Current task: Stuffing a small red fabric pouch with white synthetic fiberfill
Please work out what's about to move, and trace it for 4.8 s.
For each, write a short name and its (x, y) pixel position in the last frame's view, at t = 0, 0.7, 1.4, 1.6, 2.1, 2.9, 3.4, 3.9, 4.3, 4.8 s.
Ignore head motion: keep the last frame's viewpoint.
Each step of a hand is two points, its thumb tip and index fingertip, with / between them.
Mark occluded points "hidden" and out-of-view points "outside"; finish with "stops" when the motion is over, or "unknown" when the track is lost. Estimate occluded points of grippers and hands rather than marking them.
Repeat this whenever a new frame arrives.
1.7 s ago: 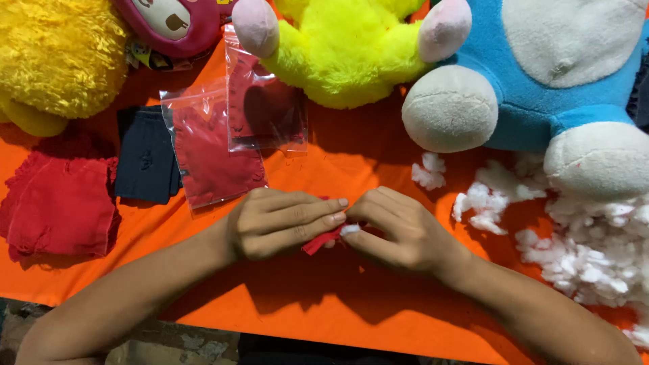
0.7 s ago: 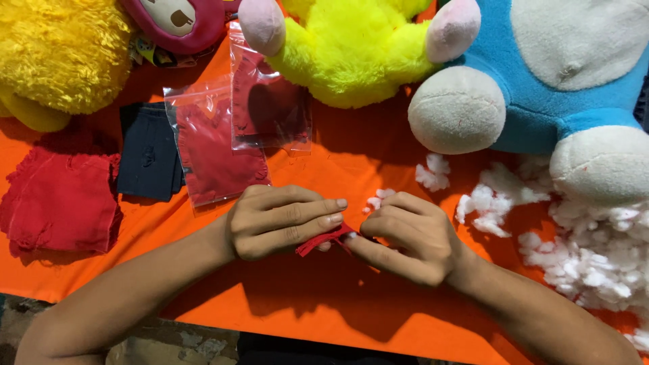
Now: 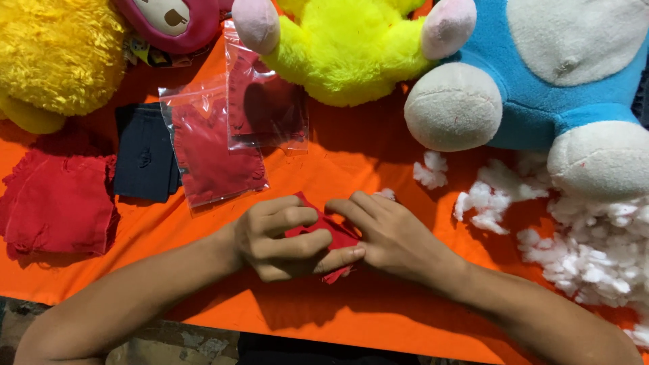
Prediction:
small red fabric pouch: (327, 235) (337, 254) (323, 173) (310, 152) (312, 190) (319, 200) (324, 206) (327, 208) (323, 210) (328, 227)
white fiberfill tuft: (385, 195) (385, 195) (385, 195) (385, 195) (388, 198) (393, 202) (398, 205) (370, 214) (344, 200) (352, 222)
left hand: (333, 260)/(333, 250) (325, 235)/(346, 232) (316, 186)/(319, 158) (313, 168)/(296, 137) (323, 199)/(297, 187) (322, 223)/(330, 165) (334, 219)/(335, 168) (333, 224)/(336, 170) (330, 229)/(335, 173) (316, 222)/(334, 210)
right hand: (343, 229)/(359, 240) (353, 227)/(359, 243) (356, 211)/(393, 177) (347, 218)/(377, 171) (368, 203)/(363, 195) (388, 205)/(388, 179) (401, 199)/(393, 188) (375, 221)/(380, 221) (351, 207)/(351, 210) (383, 241)/(363, 229)

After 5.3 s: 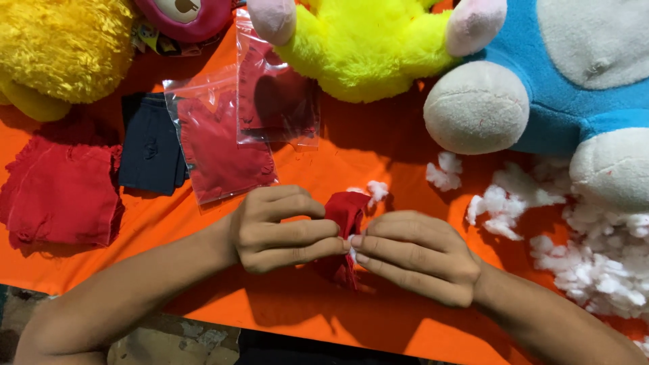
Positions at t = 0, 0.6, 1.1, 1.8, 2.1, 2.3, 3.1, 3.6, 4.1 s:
small red fabric pouch: (343, 228) (335, 241) (329, 251) (339, 239) (351, 234) (353, 227) (347, 239) (321, 188) (319, 183)
white fiberfill tuft: (373, 191) (373, 191) (373, 191) (373, 191) (373, 191) (373, 191) (373, 191) (373, 191) (359, 193)
left hand: (324, 246)/(345, 240) (321, 236)/(341, 232) (319, 235)/(344, 236) (317, 245)/(347, 246) (316, 285)/(352, 212) (341, 223)/(357, 215) (324, 214)/(348, 225) (276, 175)/(296, 161) (287, 190)/(291, 173)
right hand: (386, 265)/(365, 245) (378, 262)/(378, 256) (354, 252)/(348, 242) (355, 250)/(355, 237) (360, 232)/(367, 234) (352, 234)/(361, 231) (357, 239)/(370, 247) (366, 238)/(378, 220) (372, 197)/(366, 187)

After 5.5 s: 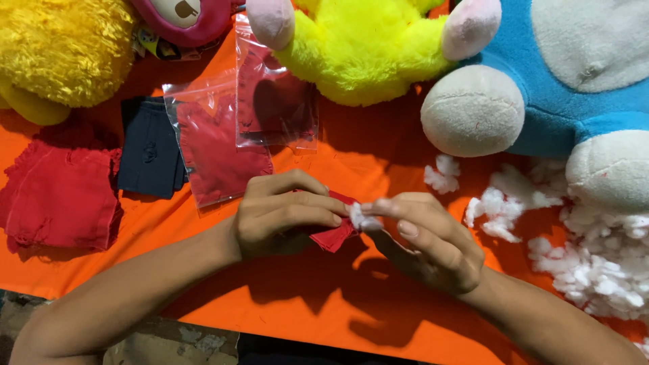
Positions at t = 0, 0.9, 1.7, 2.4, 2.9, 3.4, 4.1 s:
small red fabric pouch: (333, 225) (341, 245) (348, 216) (364, 208) (371, 212) (351, 212) (352, 204)
left hand: (323, 225)/(338, 218) (332, 245)/(349, 242) (343, 220)/(342, 193) (345, 211)/(345, 186) (345, 203)/(356, 188) (346, 223)/(351, 192) (343, 213)/(344, 182)
right hand: (368, 231)/(405, 229) (351, 239)/(334, 198) (349, 231)/(353, 220) (370, 213)/(360, 226) (362, 210)/(360, 210) (352, 223)/(353, 211) (356, 218)/(358, 225)

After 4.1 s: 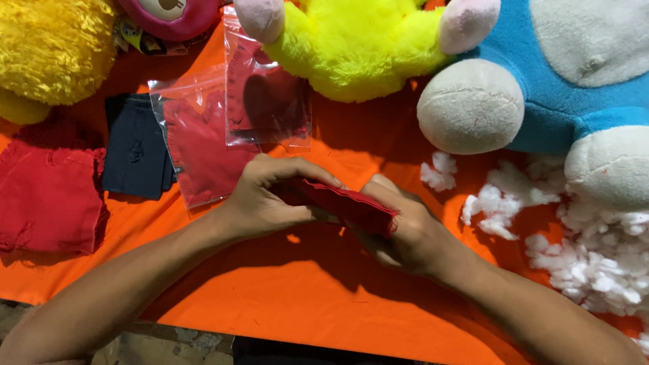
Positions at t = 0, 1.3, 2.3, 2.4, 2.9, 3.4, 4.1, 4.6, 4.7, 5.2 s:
small red fabric pouch: (347, 205) (323, 226) (321, 208) (321, 211) (317, 210) (323, 225) (316, 232) (320, 227) (320, 226) (338, 227)
white fiberfill tuft: (438, 171) (382, 185) (424, 188) (412, 196) (359, 226) (358, 224) (346, 239) hidden hidden hidden
left hand: (338, 214)/(338, 183) (329, 239)/(340, 221) (326, 201)/(332, 192) (323, 199)/(333, 191) (314, 194)/(331, 190) (313, 211)/(335, 199) (315, 236)/(340, 211) (338, 238)/(341, 217) (341, 243)/(338, 218) (340, 228)/(338, 222)
right hand: (351, 219)/(353, 226) (382, 194)/(377, 167) (414, 196)/(410, 184) (417, 203)/(385, 168) (361, 224)/(359, 221) (365, 237)/(374, 225) (368, 252)/(356, 232) (351, 232)/(339, 229) (353, 238)/(358, 235) (360, 239)/(371, 241)

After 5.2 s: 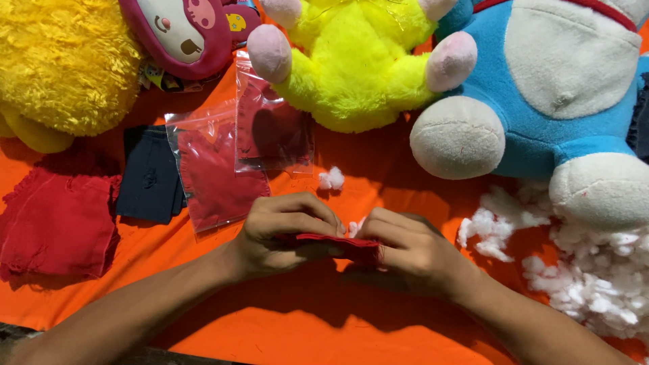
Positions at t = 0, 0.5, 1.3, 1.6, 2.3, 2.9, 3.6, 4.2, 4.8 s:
small red fabric pouch: (341, 246) (342, 246) (309, 196) (332, 216) (332, 223) (330, 247) (336, 232) (326, 244) (339, 260)
white fiberfill tuft: (355, 228) (355, 228) (375, 229) (382, 230) (361, 242) (347, 242) hidden hidden hidden
left hand: (343, 247)/(341, 241) (345, 248)/(343, 243) (315, 206)/(288, 202) (326, 218)/(300, 208) (328, 223)/(316, 203) (330, 237)/(348, 223) (339, 247)/(341, 220) (318, 241)/(339, 222) (334, 246)/(354, 238)
right hand: (361, 258)/(372, 261) (359, 246)/(361, 254) (370, 224)/(366, 208) (378, 241)/(388, 235) (368, 245)/(380, 230) (368, 258)/(371, 226) (376, 254)/(367, 230) (374, 276)/(370, 258) (361, 265)/(373, 256)

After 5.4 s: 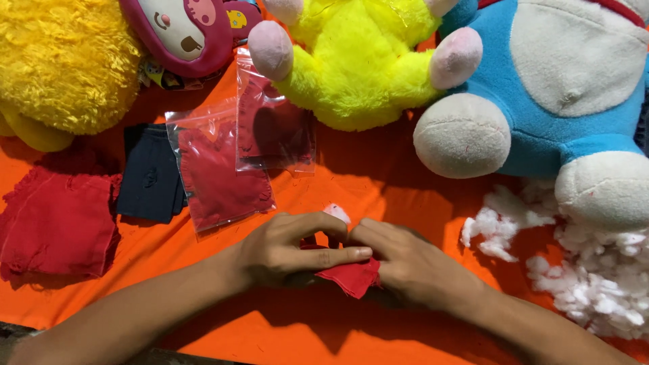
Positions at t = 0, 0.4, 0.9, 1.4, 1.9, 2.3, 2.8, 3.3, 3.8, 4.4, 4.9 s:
small red fabric pouch: (347, 271) (341, 256) (342, 263) (332, 251) (313, 210) (339, 206) (331, 216) (333, 221) (337, 213) (334, 223) (346, 231)
white fiberfill tuft: (337, 214) (337, 214) (337, 214) (337, 214) (383, 213) (420, 213) (383, 216) (382, 232) (376, 212) hidden hidden
left hand: (342, 252)/(363, 249) (318, 242)/(350, 227) (332, 243)/(354, 232) (316, 225)/(331, 223) (295, 238)/(301, 203) (332, 223)/(316, 193) (335, 218)/(329, 200) (333, 228)/(332, 208) (315, 205)/(317, 217) (337, 241)/(318, 251) (346, 243)/(327, 256)
right hand: (351, 266)/(366, 262) (365, 257)/(376, 253) (362, 263)/(388, 266) (365, 258)/(357, 264) (358, 229)/(345, 217) (443, 225)/(423, 212) (393, 234)/(391, 219) (380, 232)/(386, 227) (382, 219)/(375, 205) (361, 232)/(356, 233) (367, 230)/(364, 232)

